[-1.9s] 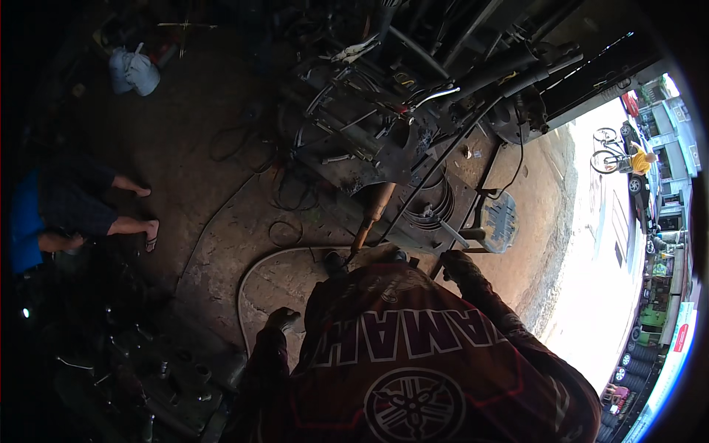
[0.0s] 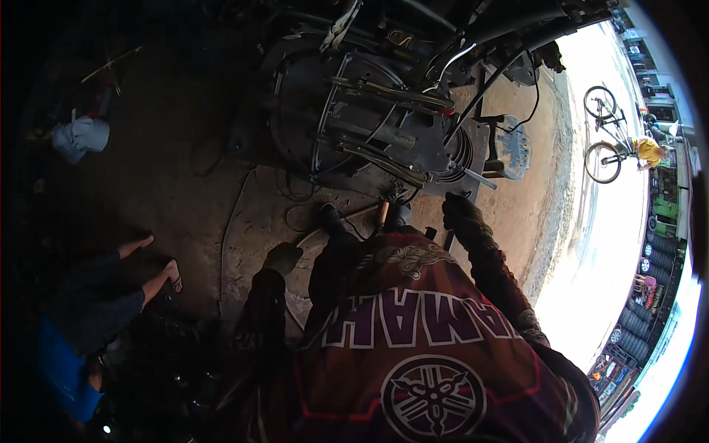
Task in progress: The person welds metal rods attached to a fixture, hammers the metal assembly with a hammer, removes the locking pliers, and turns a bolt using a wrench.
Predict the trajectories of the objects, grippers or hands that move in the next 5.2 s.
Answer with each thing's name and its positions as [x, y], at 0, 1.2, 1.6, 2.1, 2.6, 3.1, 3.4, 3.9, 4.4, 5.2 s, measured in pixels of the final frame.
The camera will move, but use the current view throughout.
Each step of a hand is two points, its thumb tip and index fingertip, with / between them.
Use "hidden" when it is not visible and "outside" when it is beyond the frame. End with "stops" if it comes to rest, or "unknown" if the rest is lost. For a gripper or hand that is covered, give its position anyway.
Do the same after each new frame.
left hand: [296, 255]/[296, 253] [296, 253]/[298, 253] [299, 261]/[299, 261] [302, 252]/[302, 249] [375, 213]/[374, 191] [411, 193]/[424, 162] [383, 180]/[396, 161] [394, 179]/[397, 176] [406, 171]/[412, 170] [400, 165]/[408, 160]
right hand: [443, 206]/[445, 199] [401, 182]/[414, 157] [392, 175]/[415, 159] [376, 171]/[414, 166] [377, 179]/[418, 175] [459, 196]/[446, 191] [418, 162]/[403, 151] [396, 143]/[392, 131] [420, 157]/[414, 148] [419, 145]/[427, 138]

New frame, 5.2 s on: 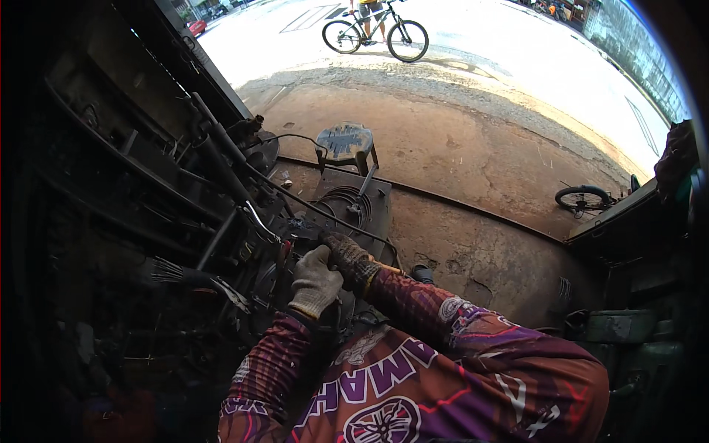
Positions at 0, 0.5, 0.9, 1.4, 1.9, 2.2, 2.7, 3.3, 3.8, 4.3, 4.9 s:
steel locking pliers: hidden hidden hidden hidden hidden hidden [343, 292] [418, 280] [383, 226] [348, 211] hidden
left hand: [331, 270]/[327, 264] [340, 281]/[327, 266] [334, 284]/[326, 290] [345, 273]/[334, 275] [344, 270]/[334, 270] [334, 277]/[328, 278] [333, 294]/[329, 290] [396, 255]/[391, 244] [384, 310]/[367, 296] [405, 359]/[397, 349] [291, 272]/[272, 268]
right hand: [319, 253]/[316, 244] [323, 248]/[321, 245] [334, 284]/[336, 275] [350, 274]/[341, 268] [349, 278]/[344, 271] [338, 292]/[327, 284] [339, 303]/[330, 279] [409, 261]/[395, 261] [384, 224]/[395, 232] [352, 201]/[359, 195] [288, 265]/[283, 260]

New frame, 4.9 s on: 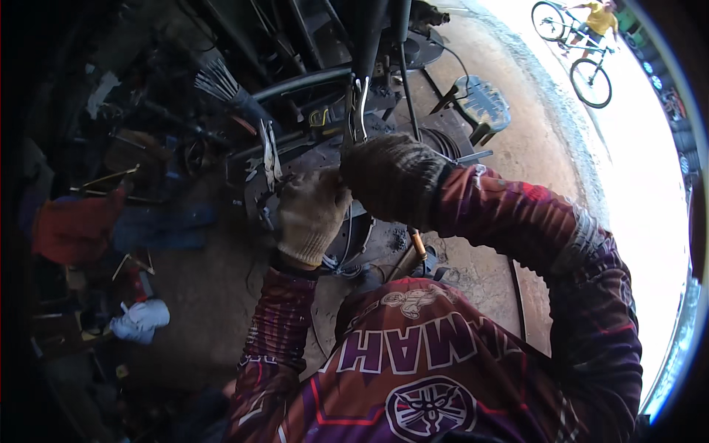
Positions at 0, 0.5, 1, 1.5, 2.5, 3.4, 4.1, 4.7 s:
red-tipped locking pliers: hidden hidden hidden [489, 161] hidden hidden hidden [449, 139]
wide-jaw silver locking pliers: [270, 153] [270, 153] [270, 153] [270, 153] [270, 153] hidden [380, 113] [450, 152]
left hand: [353, 189]/[338, 169] [366, 189]/[351, 188] [372, 191]/[359, 183] [288, 241]/[277, 227] [276, 171]/[254, 159] [314, 139]/[308, 126] [358, 152]/[351, 90] [314, 231]/[285, 200]
right hand: [361, 187]/[359, 175] [365, 186]/[368, 175] [389, 170]/[398, 147] [507, 179]/[506, 194] [365, 94]/[369, 88] [238, 121]/[255, 108] [358, 186]/[369, 167] [450, 162]/[452, 169]

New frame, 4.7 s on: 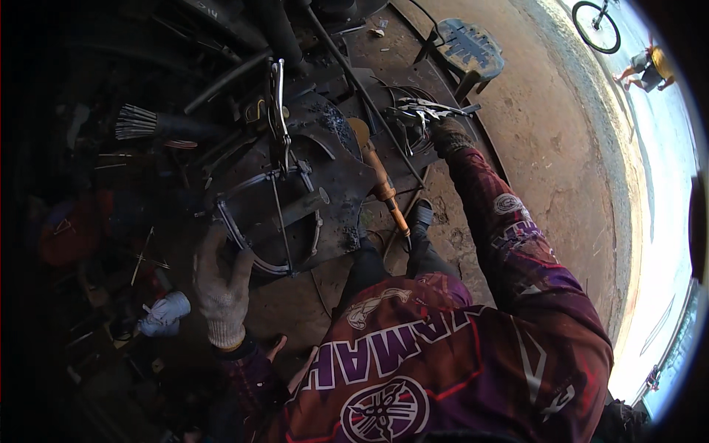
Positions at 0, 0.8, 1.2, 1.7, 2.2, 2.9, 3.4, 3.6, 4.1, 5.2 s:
wide-jaw silver locking pliers: [432, 110] [421, 98] stops
long chrome locking pliers: [278, 111] [283, 104] [289, 117] [268, 89] [469, 122] [401, 94] hidden hidden hidden hidden
left hand: [248, 253]/[218, 226] [262, 103]/[254, 97] [292, 116]/[294, 102] [231, 74]/[247, 78] [317, 175]/[304, 147] [285, 318]/[272, 305] [260, 268]/[249, 254] [251, 268]/[244, 254] [249, 309]/[245, 302] [288, 314]/[286, 310]
right hand: [433, 122]/[437, 129] [274, 51]/[292, 56] [271, 61]/[290, 61] [271, 63]/[290, 47] [472, 116]/[459, 126] [413, 97]/[424, 96] [347, 100]/[350, 83] [273, 121]/[268, 104] [233, 153]/[234, 146] [236, 142]/[233, 134]

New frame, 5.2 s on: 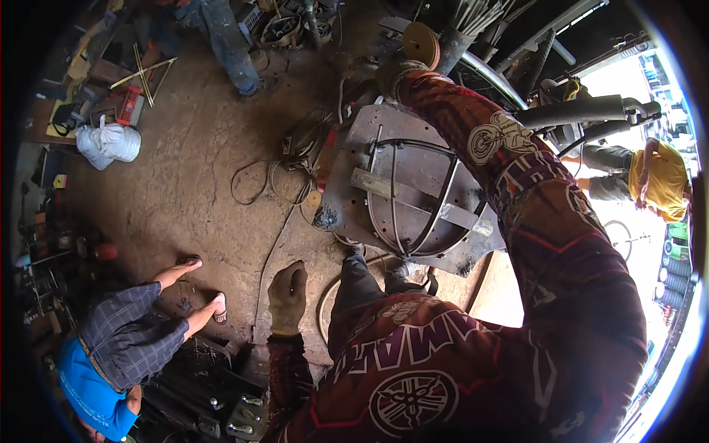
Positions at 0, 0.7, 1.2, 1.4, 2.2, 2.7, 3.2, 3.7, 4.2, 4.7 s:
large open-end wrench: hidden hidden hidden hidden [541, 146] [463, 244] [459, 238] [501, 253] [457, 138] [459, 122]
left hand: [302, 272]/[299, 266] [305, 270]/[303, 267] [304, 267]/[304, 265] [303, 267]/[302, 263] [476, 242]/[473, 210] [485, 254]/[490, 230] [464, 264]/[474, 212] [481, 276]/[474, 254] [430, 232]/[417, 214] [417, 190]/[402, 169]
right hand: [390, 87]/[392, 79] [391, 85]/[391, 80] [389, 80]/[394, 72] [382, 81]/[388, 72] [589, 145]/[575, 116] [574, 228]/[562, 193] [507, 288]/[496, 271] [569, 260]/[538, 236] [493, 144]/[483, 129] [485, 124]/[480, 110]

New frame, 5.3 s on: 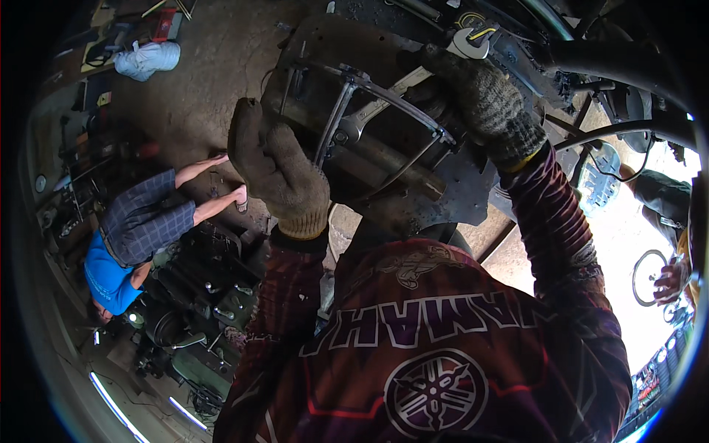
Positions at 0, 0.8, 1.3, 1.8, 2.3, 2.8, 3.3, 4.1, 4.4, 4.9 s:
large open-end wrench: [408, 83] [385, 66] [340, 20] [353, 25] [366, 30] [631, 43] [565, 65] [423, 80] [424, 77] [418, 75]
left hand: [277, 127]/[253, 107] [336, 99]/[321, 64] [319, 97]/[317, 73] [303, 94]/[301, 77] [342, 90]/[332, 70] [347, 86]/[340, 74] [335, 96]/[331, 83] [313, 107]/[316, 93] [312, 106]/[310, 88] [313, 106]/[317, 95]
right hand: [438, 75]/[412, 52] [386, 49]/[391, 57] [328, 30]/[329, 22] outside outside unknown

